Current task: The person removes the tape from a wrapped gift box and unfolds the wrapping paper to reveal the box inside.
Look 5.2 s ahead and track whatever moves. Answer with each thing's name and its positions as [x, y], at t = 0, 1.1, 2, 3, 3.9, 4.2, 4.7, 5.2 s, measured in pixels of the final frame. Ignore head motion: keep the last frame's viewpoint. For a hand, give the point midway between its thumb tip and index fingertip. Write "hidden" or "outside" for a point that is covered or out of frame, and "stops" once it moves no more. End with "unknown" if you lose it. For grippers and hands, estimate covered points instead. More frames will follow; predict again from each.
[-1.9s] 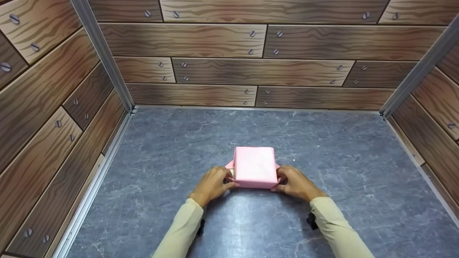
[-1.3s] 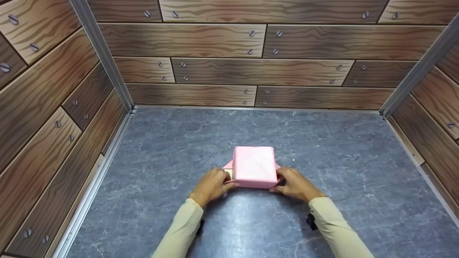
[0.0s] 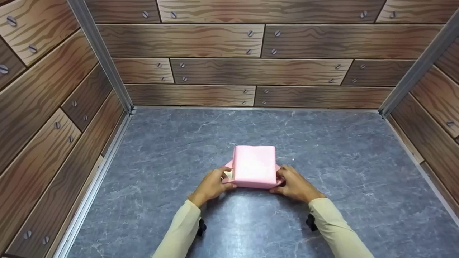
pink and cream wrapping paper: [254, 168] [254, 170] [253, 180] [256, 197] [253, 200] [254, 200] [257, 196] [258, 195]
left hand: [240, 179] [237, 182] [233, 197] [228, 205] [245, 211] [247, 210] [250, 206] [251, 190]
right hand: [277, 188] [283, 188] [286, 189] [292, 194] [284, 201] [287, 199] [288, 193] [282, 187]

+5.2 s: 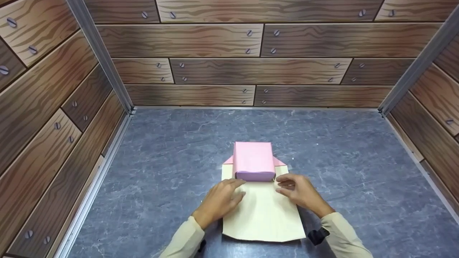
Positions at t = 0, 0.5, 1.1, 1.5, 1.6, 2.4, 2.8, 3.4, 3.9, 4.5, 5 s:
pink and cream wrapping paper: [258, 193] [258, 192] [259, 190] [259, 189] [259, 189] [259, 188] [259, 186] [260, 183] [260, 183] [259, 179] [258, 176]
left hand: [251, 189] [245, 182] [241, 171] [243, 166] [243, 165] [249, 158] [249, 149] [244, 142] [238, 153] [241, 160] [241, 155]
right hand: [282, 186] [280, 182] [283, 171] [281, 163] [280, 161] [278, 161] [278, 158] [278, 156] stops

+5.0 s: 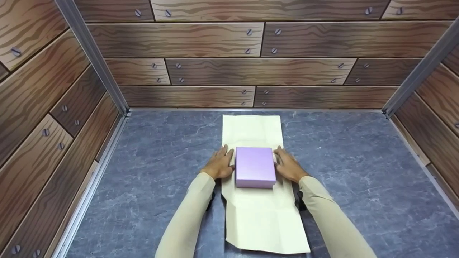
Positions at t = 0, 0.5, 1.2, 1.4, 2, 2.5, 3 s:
left hand: [240, 160] [240, 163] [240, 193] unknown
right hand: [279, 158] [281, 161] [284, 192] [286, 194] unknown

